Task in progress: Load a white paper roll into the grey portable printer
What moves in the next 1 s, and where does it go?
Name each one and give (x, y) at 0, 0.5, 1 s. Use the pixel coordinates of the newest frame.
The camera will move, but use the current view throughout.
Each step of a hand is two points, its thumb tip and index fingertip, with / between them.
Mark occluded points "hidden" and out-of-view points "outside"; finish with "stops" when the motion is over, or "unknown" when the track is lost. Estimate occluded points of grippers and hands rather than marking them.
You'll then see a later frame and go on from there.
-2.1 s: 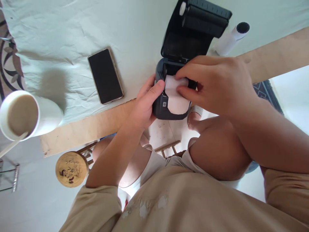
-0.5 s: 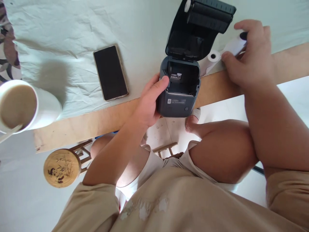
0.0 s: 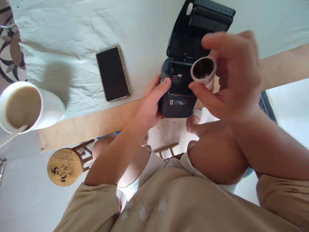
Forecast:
white paper roll with wide black core: (204, 73) (181, 85) (183, 91)
left hand: (170, 76)/(174, 80) (170, 76)/(170, 77) (178, 95)/(172, 76)
right hand: (194, 86)/(201, 44) (189, 91)/(188, 94) (237, 51)/outside

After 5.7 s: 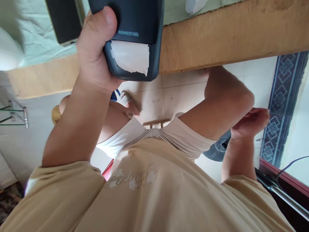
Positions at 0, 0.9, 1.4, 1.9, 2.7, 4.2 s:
grey portable printer: (133, 32) (119, 8) (124, 8) (119, 11) (121, 14) (121, 16)
left hand: (78, 14)/(94, 3) outside outside/(119, 8) outside outside outside

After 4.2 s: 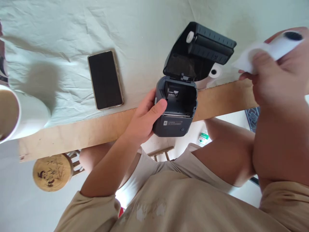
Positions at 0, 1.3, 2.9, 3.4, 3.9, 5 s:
grey portable printer: (176, 103) (175, 104) (177, 104) (179, 105) (179, 106) (180, 111)
white paper roll with narrow core: (211, 75) (188, 103) (179, 114) hidden hidden hidden
white paper roll with wide black core: (275, 49) (245, 61) stops
left hand: (164, 94)/(172, 89) (167, 94)/(173, 91) (172, 126)/(164, 80) (169, 121)/(167, 88) (173, 111)/(168, 88) (175, 118)/(172, 91)
right hand: (251, 54)/(260, 41) (188, 107)/(191, 101) unknown

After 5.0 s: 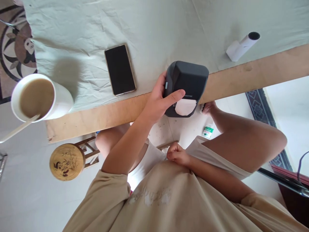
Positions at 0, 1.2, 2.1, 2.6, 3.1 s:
grey portable printer: (186, 88) (191, 84) (189, 84) (186, 78) (185, 79)
left hand: (182, 92)/(178, 73) (188, 81)/(185, 74) (176, 71)/(184, 74) (167, 67)/(176, 71) (177, 73)/(179, 68)

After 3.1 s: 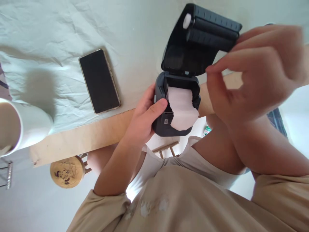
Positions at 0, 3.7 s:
white paper roll with narrow core: (181, 105) (206, 78)
left hand: (166, 95)/(169, 84) (177, 118)/(167, 88)

